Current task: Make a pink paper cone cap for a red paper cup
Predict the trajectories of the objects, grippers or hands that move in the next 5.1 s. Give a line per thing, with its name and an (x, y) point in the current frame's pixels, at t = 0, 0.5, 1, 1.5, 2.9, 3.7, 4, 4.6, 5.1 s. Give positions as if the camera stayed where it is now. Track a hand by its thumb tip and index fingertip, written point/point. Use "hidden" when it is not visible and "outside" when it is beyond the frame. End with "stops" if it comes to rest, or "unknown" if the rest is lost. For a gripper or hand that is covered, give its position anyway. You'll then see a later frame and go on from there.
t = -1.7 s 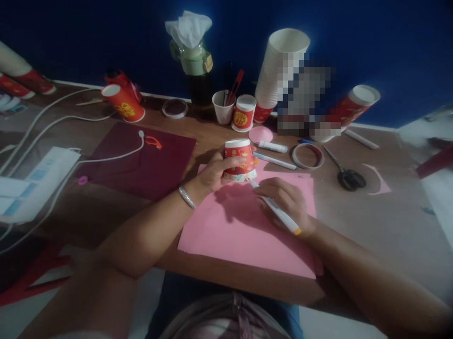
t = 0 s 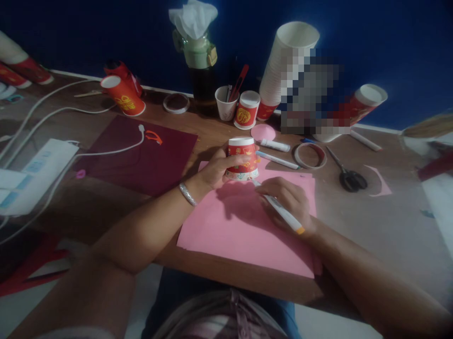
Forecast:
left hand: (251, 156)/(255, 149) (254, 160)/(253, 149) (255, 160)/(255, 148) (254, 161)/(254, 150) (252, 157)/(253, 148) (253, 159)/(256, 150) (248, 154)/(253, 144) (253, 155)/(255, 144) (251, 157)/(252, 140)

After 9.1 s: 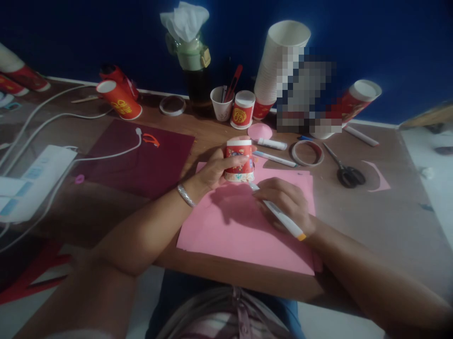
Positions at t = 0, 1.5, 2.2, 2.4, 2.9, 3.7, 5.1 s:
left hand: (249, 158)/(251, 140) (244, 154)/(248, 131) (246, 156)/(253, 146) (246, 157)/(254, 145) (246, 159)/(256, 145) (249, 162)/(254, 150) (248, 159)/(249, 148)

